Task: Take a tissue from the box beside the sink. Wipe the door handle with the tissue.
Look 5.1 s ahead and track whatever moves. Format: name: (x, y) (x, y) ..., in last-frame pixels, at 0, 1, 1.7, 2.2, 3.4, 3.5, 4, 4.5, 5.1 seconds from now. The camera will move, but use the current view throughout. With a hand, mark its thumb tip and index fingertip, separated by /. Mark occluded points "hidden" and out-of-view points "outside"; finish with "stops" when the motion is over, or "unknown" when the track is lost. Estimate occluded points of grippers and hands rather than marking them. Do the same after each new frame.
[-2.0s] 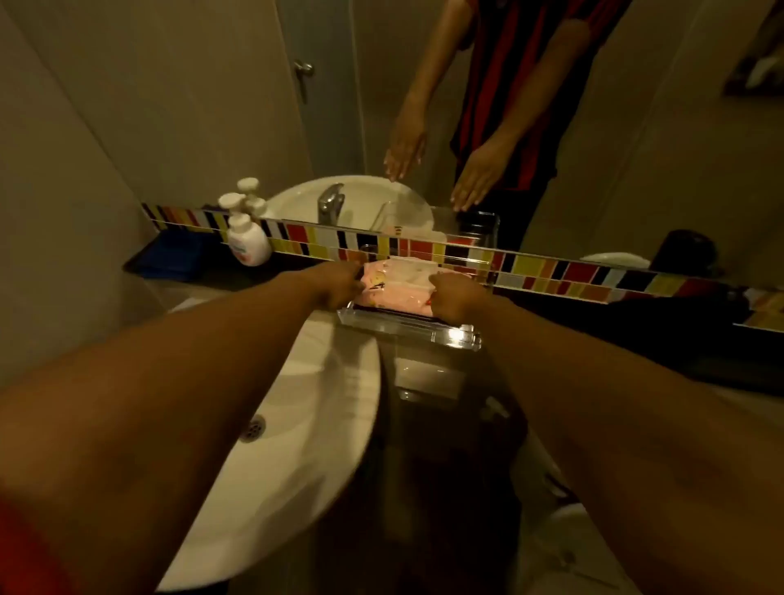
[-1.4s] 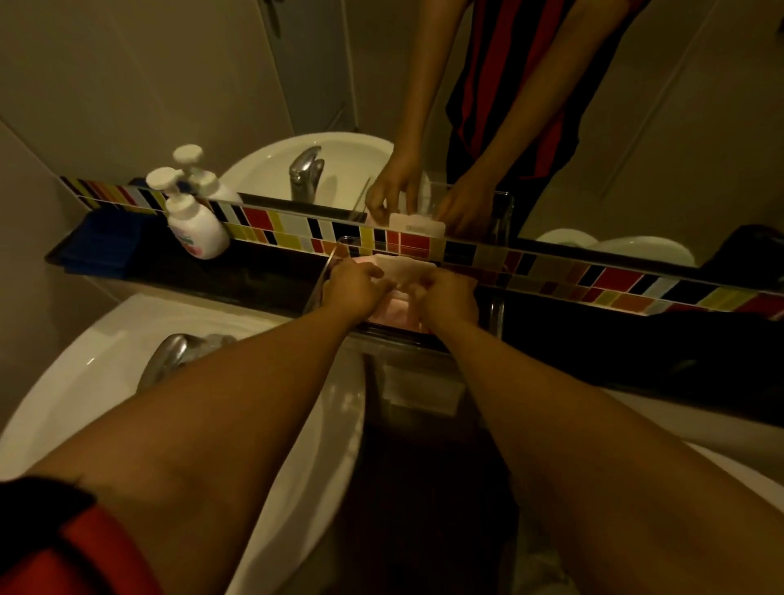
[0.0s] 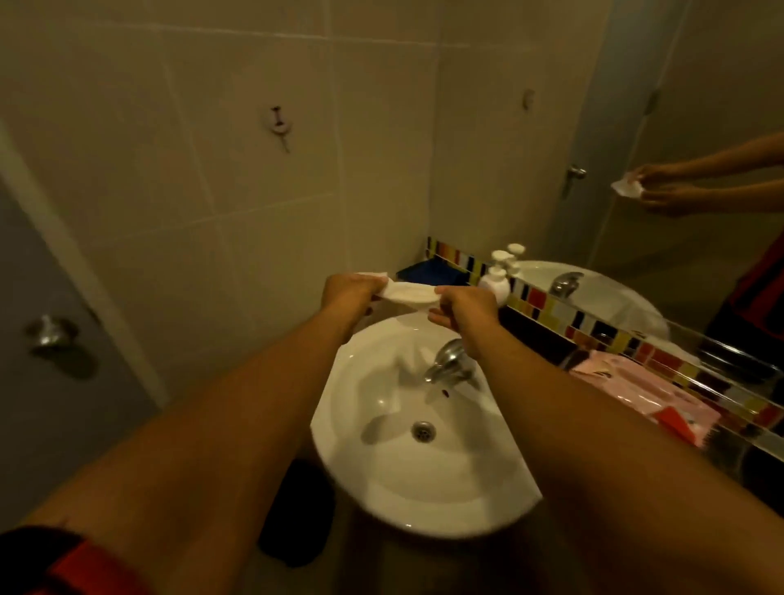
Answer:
white tissue: (408, 292) (58, 367) (38, 331) (54, 346) (54, 333) (53, 334) (43, 336) (44, 335) (52, 341)
left hand: (388, 283)/(382, 282) (4, 377)/(20, 356) outside (26, 354)/(28, 346) outside outside outside outside outside
right hand: (437, 297)/(435, 296) (98, 348)/(94, 337) (83, 312)/(70, 314) (73, 325)/(89, 319) (40, 324)/(70, 335) (32, 328)/(78, 333) (19, 347)/(71, 322) (19, 338)/(54, 324) (31, 353)/(42, 335)

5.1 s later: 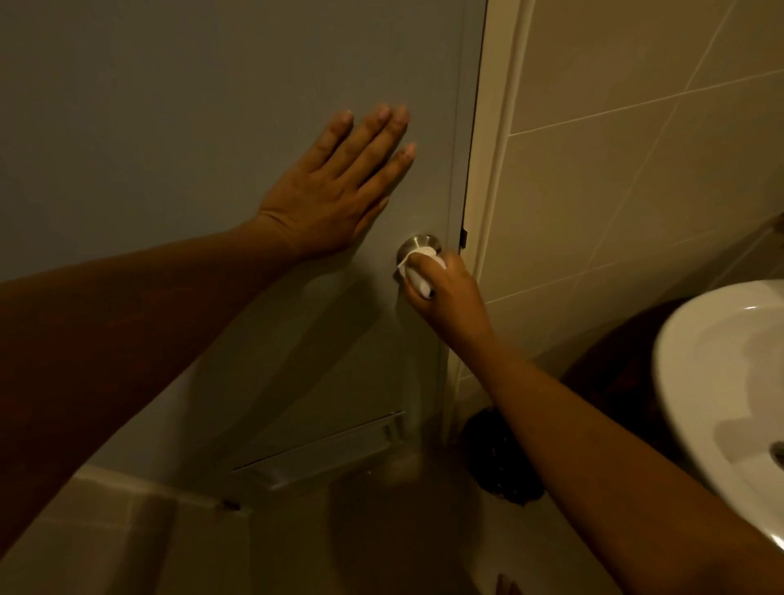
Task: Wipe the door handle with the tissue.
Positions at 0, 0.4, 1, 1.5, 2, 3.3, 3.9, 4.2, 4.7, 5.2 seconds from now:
white tissue: (421, 270) (424, 271) (413, 272) (417, 270) (414, 271) (416, 267) (428, 273) (445, 272) (440, 267) (436, 266)
left hand: (391, 189)/(412, 132) (390, 190)/(411, 133) (392, 188)/(411, 131) (393, 187)/(411, 131) (392, 187)/(412, 130) (390, 187)/(408, 131) (399, 228)/(394, 201) (441, 257)/(430, 247) (450, 270)/(431, 256) (450, 280)/(434, 256)
right hand: (402, 282)/(407, 259) (411, 262)/(425, 253) (400, 288)/(402, 256) (425, 284)/(420, 251) (420, 280)/(414, 254) (412, 286)/(427, 251) (444, 299)/(441, 245) (500, 261)/(482, 220) (485, 200)/(436, 156) (475, 206)/(429, 155)

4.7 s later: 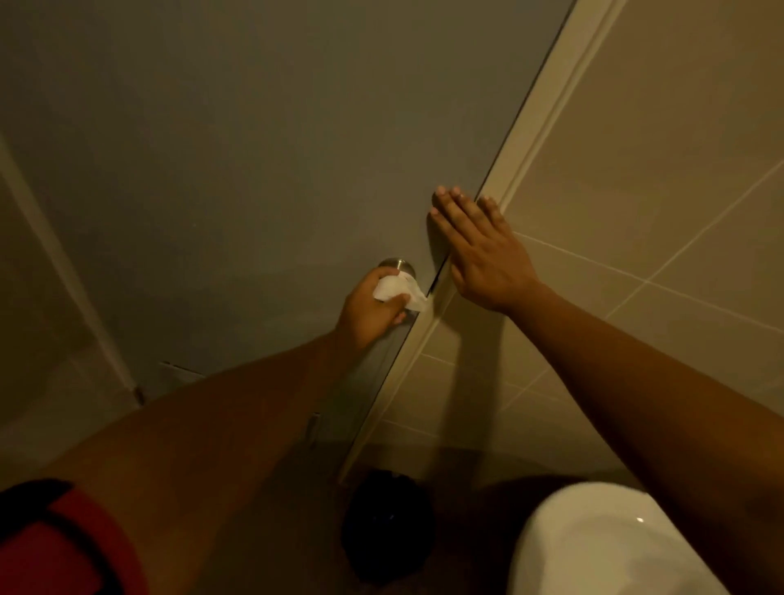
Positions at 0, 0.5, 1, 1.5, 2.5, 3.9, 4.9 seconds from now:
left hand: (405, 296)/(400, 278) (405, 307)/(406, 284) (409, 293)/(395, 280) (414, 303)/(408, 273) (413, 292)/(399, 275) (369, 295)/(369, 294) (377, 305)/(378, 282)
right hand: (457, 261)/(440, 208) (449, 261)/(436, 204) (447, 257)/(434, 203) (448, 258)/(434, 204) (444, 257)/(432, 204) (404, 302)/(407, 285) (386, 296)/(397, 273)

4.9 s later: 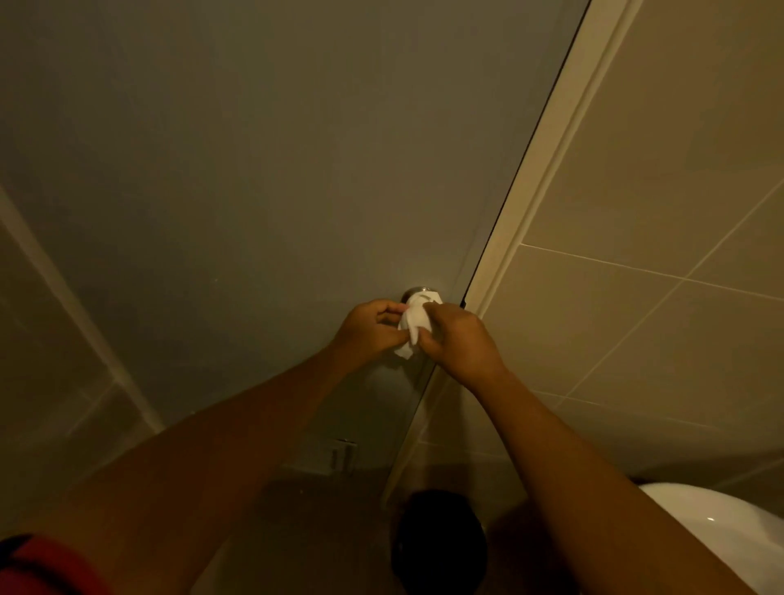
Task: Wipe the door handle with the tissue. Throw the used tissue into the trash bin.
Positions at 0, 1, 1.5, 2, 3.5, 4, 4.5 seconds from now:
white tissue: (416, 319) (420, 317) (420, 316) (424, 317) (454, 525) (444, 533) (425, 548)
left hand: (407, 337)/(403, 312) (413, 329)/(408, 301) (413, 336)/(405, 312) (407, 329)/(408, 304) (459, 507)/(457, 504) unknown
right hand: (416, 328)/(423, 302) (420, 329)/(429, 311) (423, 329)/(422, 312) (421, 336)/(423, 325) (492, 532)/(488, 530) (463, 540)/(465, 533) (472, 511)/(479, 505)

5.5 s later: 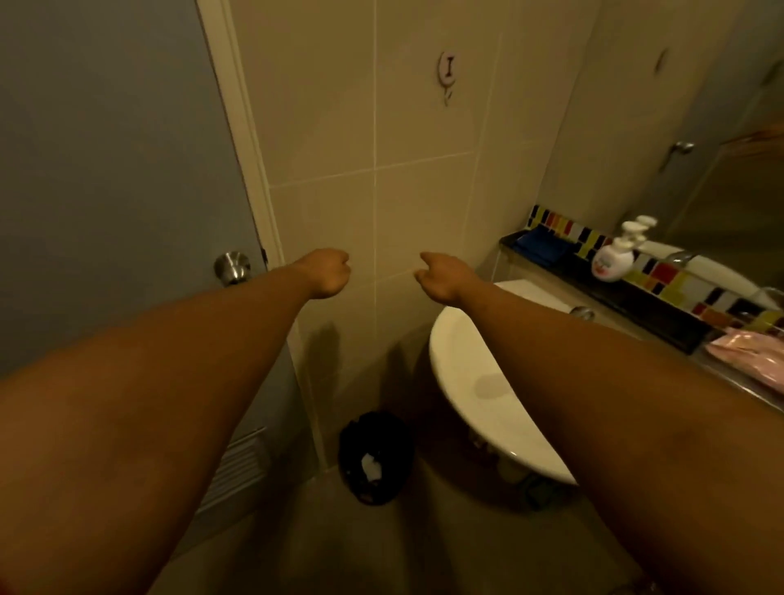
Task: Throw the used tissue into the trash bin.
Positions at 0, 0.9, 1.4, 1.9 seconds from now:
pink tissue pack with flip lid: (752, 356) (752, 356) outside (783, 368)
left hand: (347, 264)/(341, 256) (741, 269)/(726, 272) (774, 342)/(782, 338) (758, 360)/(757, 359)
right hand: (418, 271)/(426, 255) outside outside outside

